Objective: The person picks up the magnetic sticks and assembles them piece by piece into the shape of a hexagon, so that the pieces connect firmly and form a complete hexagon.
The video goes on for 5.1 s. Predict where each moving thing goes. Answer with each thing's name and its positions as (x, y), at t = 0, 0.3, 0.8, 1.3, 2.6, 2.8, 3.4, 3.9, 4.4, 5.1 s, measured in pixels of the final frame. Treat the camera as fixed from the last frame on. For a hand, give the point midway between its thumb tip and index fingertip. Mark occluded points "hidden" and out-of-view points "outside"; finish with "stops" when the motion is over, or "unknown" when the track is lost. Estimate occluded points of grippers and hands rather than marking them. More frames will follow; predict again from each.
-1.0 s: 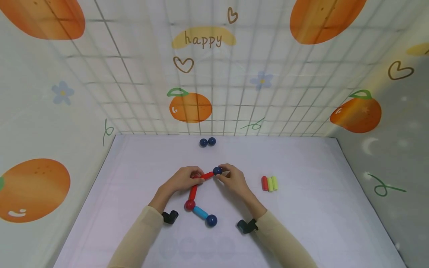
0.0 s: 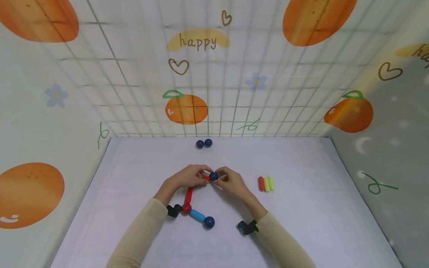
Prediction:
dark blue magnetic ball: (214, 176) (211, 176) (207, 174) (203, 176) stops
yellow-green magnetic stick: (271, 183) (271, 183) (271, 183) hidden (273, 183) (273, 183) (269, 179) (252, 177) (238, 177) (218, 177)
left hand: (209, 178) (207, 177) (203, 176) (199, 178) stops
right hand: (213, 177) (219, 178) (241, 179) (262, 180) (272, 185) (272, 185) (268, 181) (251, 178) (238, 178) (217, 178)

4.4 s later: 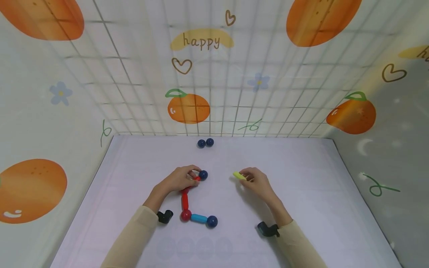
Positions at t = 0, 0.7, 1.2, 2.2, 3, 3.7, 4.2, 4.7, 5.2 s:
magnetic stick and ball assembly: (185, 202) (185, 201) (185, 202) (194, 222) stops
dark blue magnetic ball: (203, 175) (203, 175) (202, 175) (197, 185) (196, 181) stops
dark blue magnetic ball: (210, 142) (210, 142) (210, 142) (210, 142) (210, 142) (210, 142) (210, 142) (210, 142) (217, 149)
yellow-green magnetic stick: (239, 176) (219, 177) (213, 178) (207, 183) (208, 182) (206, 182) stops
left hand: (199, 178) (199, 177) (198, 177) (198, 186) (204, 185) (202, 184) stops
right hand: (239, 177) (218, 178) (212, 178) (208, 181) (208, 181) (212, 158) (211, 142) (209, 142) (216, 149)

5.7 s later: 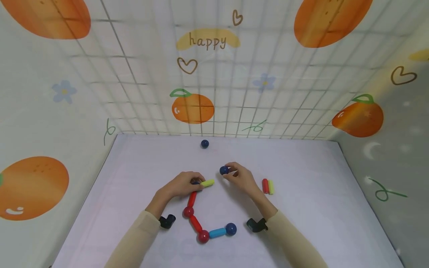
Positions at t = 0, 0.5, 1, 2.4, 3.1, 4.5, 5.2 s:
dark blue magnetic ball: (195, 182) (195, 181) (195, 181) (192, 189) (183, 191) stops
dark blue magnetic ball: (224, 170) (221, 179) (218, 179) (214, 176) (203, 176) (205, 181) (207, 181)
yellow-green magnetic stick: (208, 183) (207, 183) (208, 183) (206, 179) (197, 180) (198, 183) (199, 183)
yellow-green magnetic stick: (271, 187) (271, 187) (271, 187) (271, 187) hidden (272, 184) (261, 181)
right hand: (222, 170) (220, 179) (217, 179) (229, 178) (261, 184) (273, 186) (262, 184)

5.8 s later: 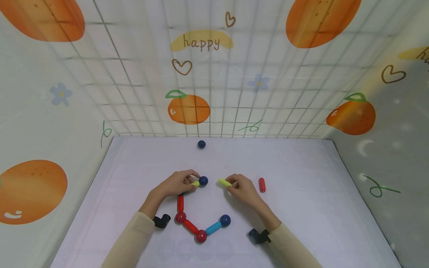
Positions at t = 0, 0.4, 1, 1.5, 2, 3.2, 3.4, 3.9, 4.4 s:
dark blue magnetic ball: (180, 194) (181, 194) (180, 194) (180, 194) hidden (173, 198) stops
dark blue magnetic ball: (203, 181) (203, 181) (203, 181) (202, 181) (202, 180) (194, 180) stops
yellow-green magnetic stick: (225, 183) (214, 184) (213, 183) (213, 183) (213, 182) (205, 180) stops
left hand: (197, 183) (197, 183) (196, 183) (198, 182) (205, 182) (198, 182) stops
right hand: (225, 184) (215, 184) (214, 184) (214, 183) (213, 182) (209, 151) (207, 147) (201, 144) (207, 147)

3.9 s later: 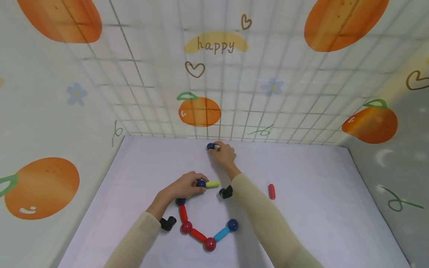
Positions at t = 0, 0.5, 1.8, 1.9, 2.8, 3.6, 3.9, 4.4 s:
dark blue magnetic ball: (210, 147) (217, 150) (227, 184) (227, 185) (229, 188) stops
left hand: (206, 186) (206, 186) (207, 186) (207, 186) (216, 188) stops
right hand: (211, 146) (217, 150) (226, 185) (226, 185) (228, 189) (265, 185) (273, 187) (269, 190)

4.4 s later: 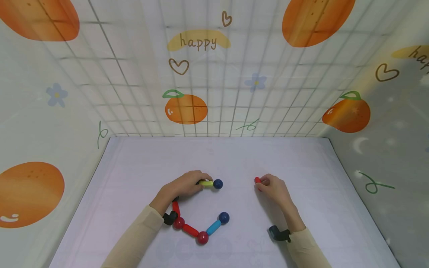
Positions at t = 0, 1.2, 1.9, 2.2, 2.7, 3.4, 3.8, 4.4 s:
magnetic stick and ball assembly: (190, 231) (190, 231) (191, 231) (191, 230) (193, 234) (177, 223) (176, 223) (178, 219)
dark blue magnetic ball: (198, 182) (198, 182) (197, 183) (196, 183) (193, 184) (191, 183) (190, 183) (193, 181)
red magnetic stick: (258, 181) (230, 194) (224, 194) (224, 193) (222, 193) (221, 195) stops
left hand: (207, 184) (207, 184) (206, 184) (204, 187) (212, 215) (217, 227) (217, 222) (217, 219)
right hand: (257, 183) (227, 193) (222, 194) (221, 193) (221, 193) (220, 194) stops

